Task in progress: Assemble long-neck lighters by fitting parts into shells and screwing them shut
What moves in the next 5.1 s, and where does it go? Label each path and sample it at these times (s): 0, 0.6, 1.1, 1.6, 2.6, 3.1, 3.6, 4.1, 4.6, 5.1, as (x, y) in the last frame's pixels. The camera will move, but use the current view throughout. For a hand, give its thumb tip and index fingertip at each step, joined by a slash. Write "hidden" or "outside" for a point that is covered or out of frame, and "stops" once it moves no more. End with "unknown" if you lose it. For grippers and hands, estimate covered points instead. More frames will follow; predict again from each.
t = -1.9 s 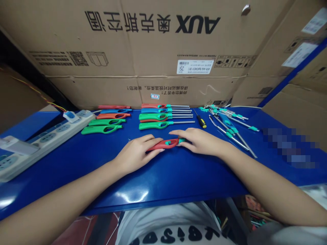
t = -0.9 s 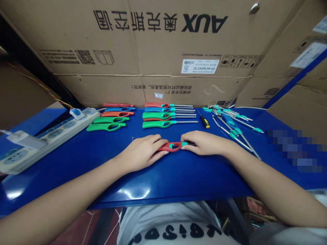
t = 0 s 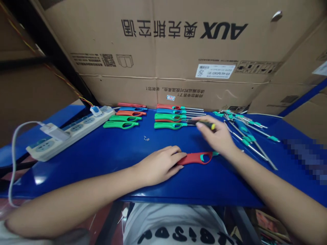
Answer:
red long-neck lighter: (198, 158) (196, 161) (197, 159) (200, 159) (202, 157) (202, 157) (202, 157) (193, 158) stops
black and yellow screwdriver: (206, 125) (170, 135) (170, 134) (195, 114) (206, 123) (207, 123) (213, 123) (203, 128) (198, 130) (199, 130)
tiny metal screw: hidden hidden hidden hidden (176, 138) (176, 138) (182, 149) (187, 153) stops
left hand: (182, 166)/(188, 158) (185, 168)/(189, 157) (184, 168)/(188, 155) (187, 166)/(189, 152) (178, 143)/(177, 141) (177, 142)/(177, 142) (182, 151)/(182, 154) (188, 166)/(189, 153) (183, 166)/(190, 152) (184, 166)/(191, 154)
right hand: (199, 124)/(194, 121) (168, 137)/(165, 134) (167, 135)/(164, 134) (195, 113)/(190, 112) (208, 113)/(206, 121) (209, 114)/(207, 120) (204, 119)/(210, 108) (192, 137)/(198, 111) (188, 139)/(191, 115) (188, 139)/(192, 117)

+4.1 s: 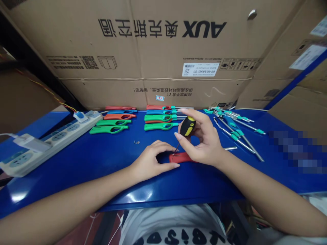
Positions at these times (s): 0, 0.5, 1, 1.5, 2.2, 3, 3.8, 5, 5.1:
black and yellow screwdriver: (186, 129) (182, 130) (183, 131) (183, 133) (183, 134) (184, 136) (182, 136) (179, 137) (177, 135)
left hand: (179, 166)/(179, 153) (174, 167)/(181, 152) (175, 167)/(181, 154) (175, 167)/(181, 156) (175, 167)/(180, 157) (175, 167)/(179, 160) (175, 166)/(180, 158) (176, 166)/(180, 161) (175, 166)/(180, 161)
right hand: (178, 137)/(181, 111) (175, 140)/(175, 115) (175, 140)/(175, 117) (175, 141)/(175, 119) (176, 142)/(177, 120) (176, 144)/(177, 122) (175, 143)/(176, 123) (176, 147)/(171, 120) (175, 147)/(169, 121)

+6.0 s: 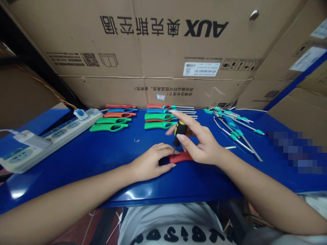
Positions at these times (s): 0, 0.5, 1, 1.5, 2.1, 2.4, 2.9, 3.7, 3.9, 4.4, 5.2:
black and yellow screwdriver: (180, 132) (179, 137) (180, 139) (181, 137) (186, 138) (179, 134) (183, 136) (184, 136) (184, 140) (186, 141) (182, 138)
left hand: (175, 165)/(182, 155) (175, 165)/(181, 157) (175, 165)/(179, 159) (174, 166)/(181, 156) (174, 165)/(181, 158) (175, 166)/(183, 155) (175, 166)/(183, 155) (174, 166)/(182, 156) (174, 166)/(181, 157) (174, 166)/(180, 157) (173, 165)/(178, 161)
right hand: (179, 139)/(171, 116) (179, 141)/(169, 125) (178, 145)/(169, 124) (178, 141)/(171, 123) (175, 145)/(173, 129) (182, 136)/(170, 121) (181, 139)/(173, 126) (177, 141)/(172, 125) (180, 144)/(172, 129) (178, 146)/(173, 132) (176, 145)/(171, 127)

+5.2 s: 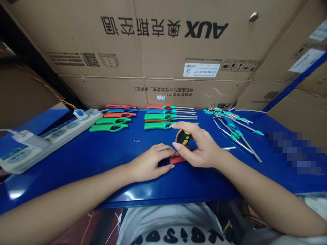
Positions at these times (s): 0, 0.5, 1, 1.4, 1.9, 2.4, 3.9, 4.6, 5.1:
red long-neck lighter: (179, 159) (180, 160) (184, 158) (186, 157) (185, 158) (185, 157) (184, 157) (187, 156) (182, 157)
black and yellow screwdriver: (182, 139) (183, 139) (189, 140) (189, 138) (188, 141) (186, 139) stops
right hand: (176, 146)/(171, 128) (174, 146)/(171, 127) (177, 147)/(175, 131) (179, 143)/(177, 132) (178, 147)/(174, 134) (179, 143)/(176, 132) (177, 145)/(173, 131) (182, 136)/(175, 127) (176, 144)/(172, 129)

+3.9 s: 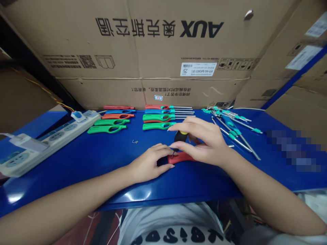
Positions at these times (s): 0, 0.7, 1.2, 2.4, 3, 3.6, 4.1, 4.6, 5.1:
right hand: (173, 146)/(170, 132) (178, 136)/(171, 127) (173, 144)/(168, 129) (183, 137)/(162, 124) (178, 137)/(161, 125) (174, 137)/(164, 127) (181, 137)/(163, 121) (178, 142)/(166, 131) (174, 148)/(168, 140)

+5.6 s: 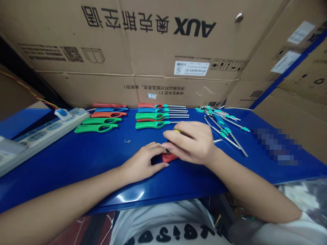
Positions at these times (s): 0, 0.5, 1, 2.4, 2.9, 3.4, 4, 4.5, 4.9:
red long-neck lighter: (170, 157) (173, 157) (172, 157) (176, 155) (175, 155) (176, 151) (160, 127) (157, 122) (156, 123)
black and yellow screwdriver: (175, 133) (172, 138) (168, 140) (170, 138) (167, 135) (176, 126) (208, 110) (201, 125) (199, 127)
left hand: (169, 164)/(170, 158) (169, 165)/(172, 157) (169, 165)/(170, 158) (169, 167)/(171, 155) (169, 166)/(172, 154) (159, 160)/(167, 151) (143, 132)/(146, 126) (142, 127)/(141, 121) (139, 122)/(138, 114)
right hand: (166, 144)/(162, 137) (165, 144)/(163, 132) (164, 145)/(159, 134) (172, 138)/(161, 127) (163, 137)/(161, 127) (178, 125)/(170, 121) (205, 108)/(200, 107) (201, 128)/(195, 120) (197, 129)/(194, 125)

